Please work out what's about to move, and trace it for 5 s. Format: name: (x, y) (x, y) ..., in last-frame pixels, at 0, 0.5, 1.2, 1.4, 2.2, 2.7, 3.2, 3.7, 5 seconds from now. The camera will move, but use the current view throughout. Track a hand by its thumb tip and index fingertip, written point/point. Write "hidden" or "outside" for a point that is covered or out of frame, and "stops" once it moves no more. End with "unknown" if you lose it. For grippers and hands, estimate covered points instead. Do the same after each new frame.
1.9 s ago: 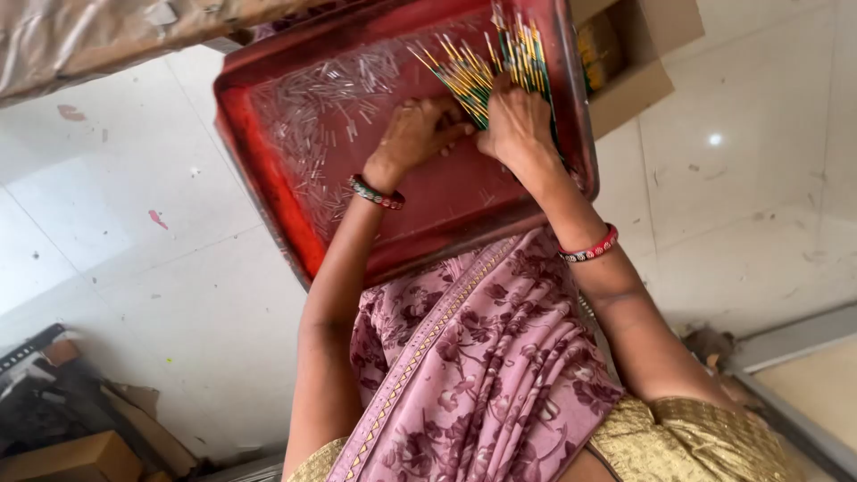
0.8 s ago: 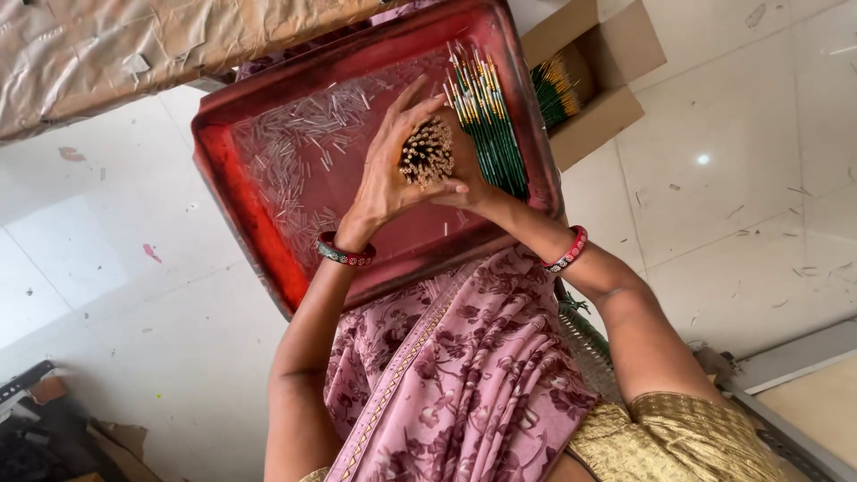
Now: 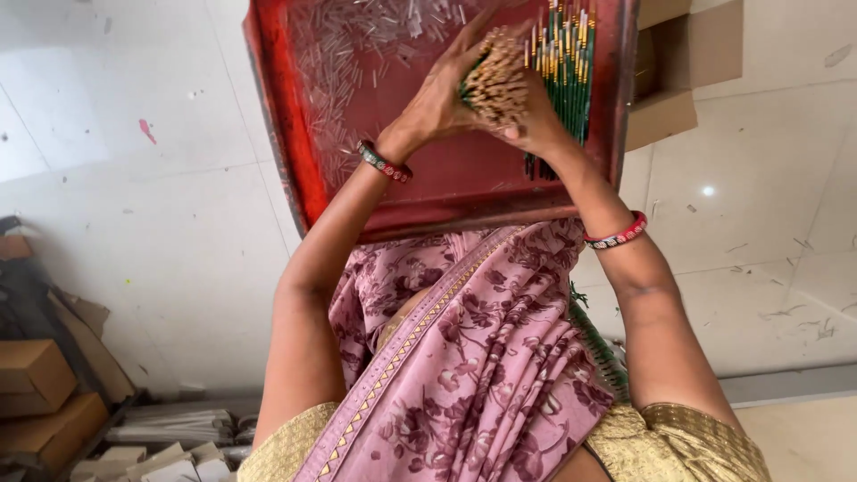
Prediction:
bundle of capped green paintbrushes: (495, 83) (498, 68) (526, 56) (518, 63) (468, 0) (541, 107) hidden outside hidden
left hand: (519, 136)/(519, 29) (501, 109)/(490, 24) (557, 121)/outside (565, 91)/outside (516, 13)/outside (538, 149)/(624, 69) (548, 112)/(551, 83) (536, 146)/(531, 121) (532, 138)/(532, 115)
right hand: (476, 122)/(485, 88) (483, 111)/(492, 79) (532, 62)/(494, 43) (532, 49)/(481, 49) (473, 84)/(517, 26) (448, 219)/(466, 214) unknown

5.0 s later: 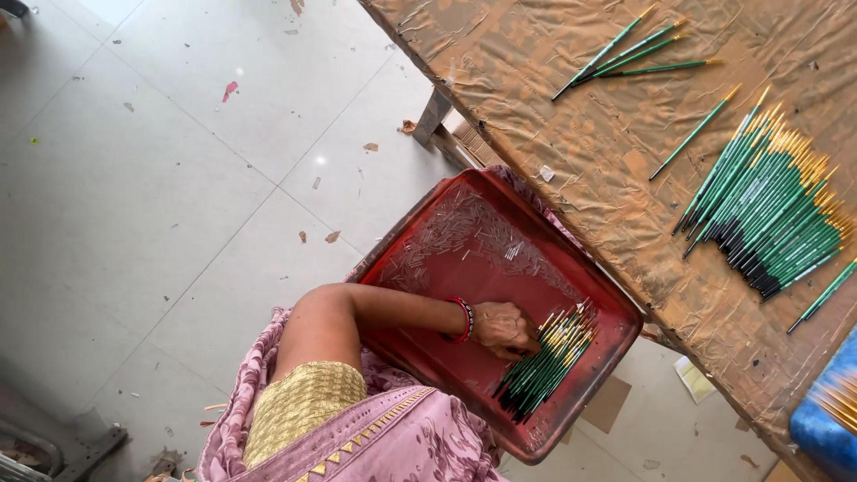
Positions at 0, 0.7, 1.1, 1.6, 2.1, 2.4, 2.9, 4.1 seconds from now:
bundle of capped green paintbrushes: hidden hidden (849, 371) outside outside (842, 388) (671, 349) (838, 311)
left hand: (517, 360)/(527, 348) (518, 354)/(531, 345) (521, 352)/(531, 342) (531, 352)/(538, 344) (532, 354)/(538, 346) (548, 364)/(547, 351) (689, 345)/(688, 369) (849, 305)/outside
right hand: (843, 358)/(838, 358) (840, 368)/(830, 377) outside (851, 358)/outside outside (835, 351)/outside (610, 344)/(621, 348) (745, 276)/(807, 268)

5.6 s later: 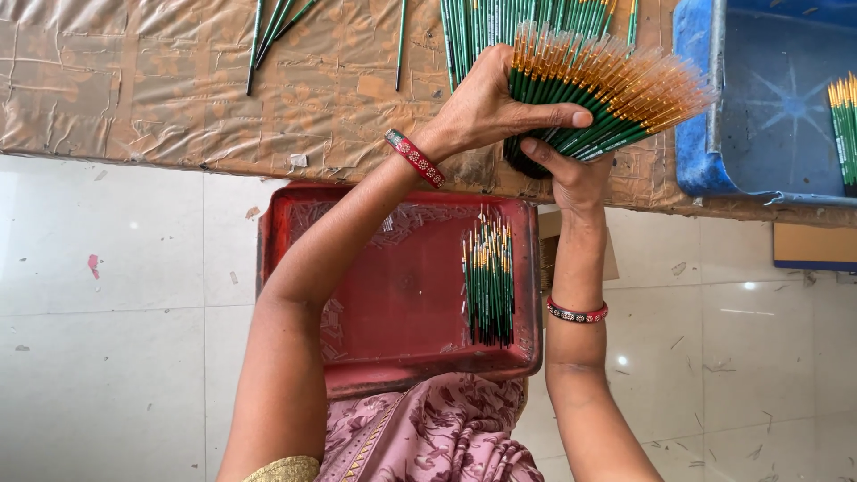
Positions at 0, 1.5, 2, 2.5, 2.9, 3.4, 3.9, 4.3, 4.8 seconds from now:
bundle of capped green paintbrushes: (583, 110) (589, 98) (589, 100) (577, 103) (575, 101) (574, 98) (563, 98) stops
left hand: (583, 125)/(568, 90) (584, 103)/(576, 53) (578, 93)/(566, 52) (583, 125)/(579, 75) (576, 108)/(561, 61) (576, 107)/(560, 61) (583, 122)/(576, 73) (583, 117)/(573, 75) (576, 112)/(565, 81)
right hand: (530, 144)/(557, 113) (540, 130)/(571, 96) (541, 129)/(579, 91) (528, 142)/(553, 110) (540, 134)/(568, 103) (538, 134)/(571, 100) (543, 149)/(552, 116) (558, 142)/(560, 114) (548, 131)/(572, 108)

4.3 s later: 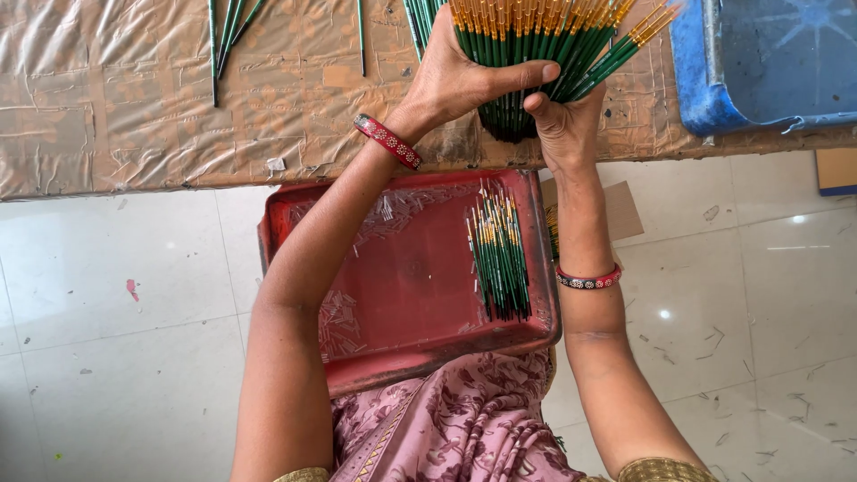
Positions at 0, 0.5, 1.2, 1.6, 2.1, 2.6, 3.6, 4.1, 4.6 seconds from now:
bundle of capped green paintbrushes: (533, 56) (539, 54) (483, 139) (753, 306) (637, 328) (630, 313) (576, 242) stops
left hand: (551, 73)/(534, 28) (544, 69)/(530, 36) (542, 188)/(542, 101) (568, 150)/(555, 114) (557, 156)/(535, 135) (547, 156)/(523, 141) (602, 104)/(586, 99) (600, 103)/(583, 98) (602, 105)/(589, 91)
right hand: (532, 105)/(534, 73) (523, 94)/(545, 64) (470, 179)/(491, 126) (657, 303)/(681, 286) (606, 318)/(617, 320) (599, 306)/(616, 331) (529, 265)/(544, 229) outside/(850, 125) (852, 93)/outside

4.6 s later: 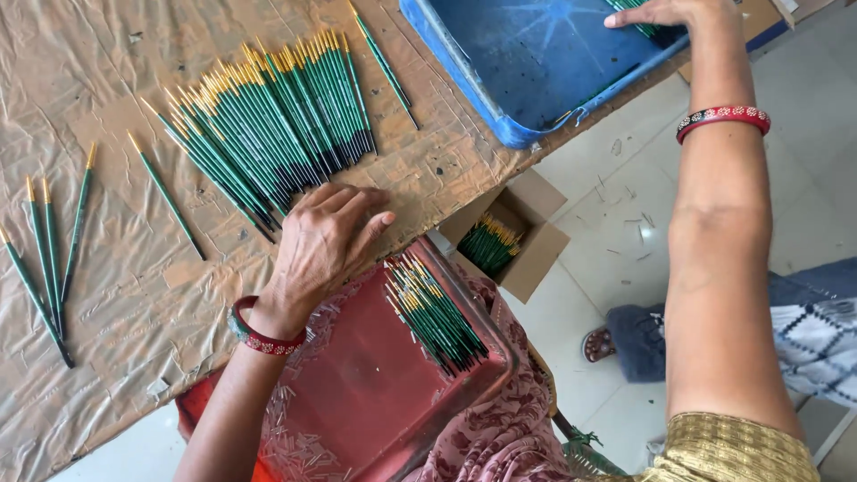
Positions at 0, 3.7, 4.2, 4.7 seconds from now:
left hand: (391, 216)/(380, 201) (336, 219)/(321, 223) (365, 196)/(347, 209) (235, 131)/(237, 143)

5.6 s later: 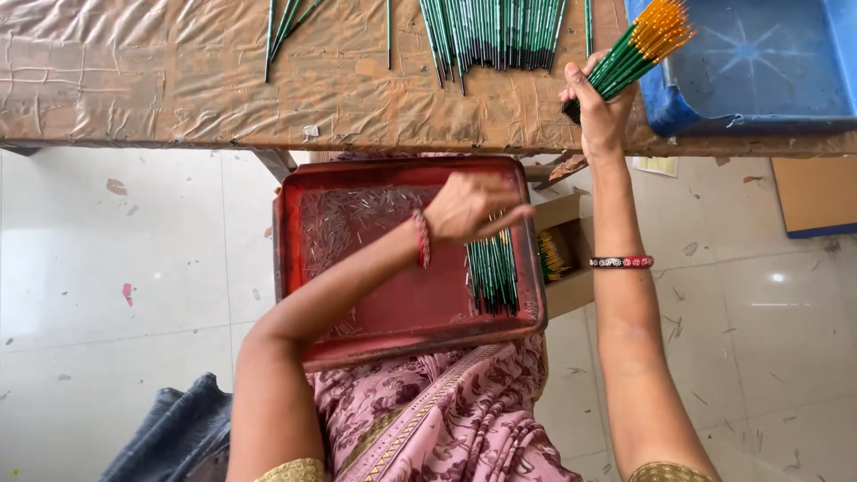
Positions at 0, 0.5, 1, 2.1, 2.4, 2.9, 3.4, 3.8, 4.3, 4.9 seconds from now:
bundle of uncapped green paintbrushes: (627, 62) (606, 54) hidden (517, 262) (524, 268) (524, 272) (501, 274) (467, 258) (444, 272) (451, 267)
pile of clear plastic brush caps: (335, 225) (335, 225) (335, 225) (335, 225) (335, 225) (335, 225) (341, 247) (344, 260) stops
left hand: (526, 215)/(502, 213) (464, 334)/(460, 326) (457, 325)/(455, 315) (394, 278)/(393, 271) (462, 250)/(466, 234) (461, 230)/(468, 219) unknown

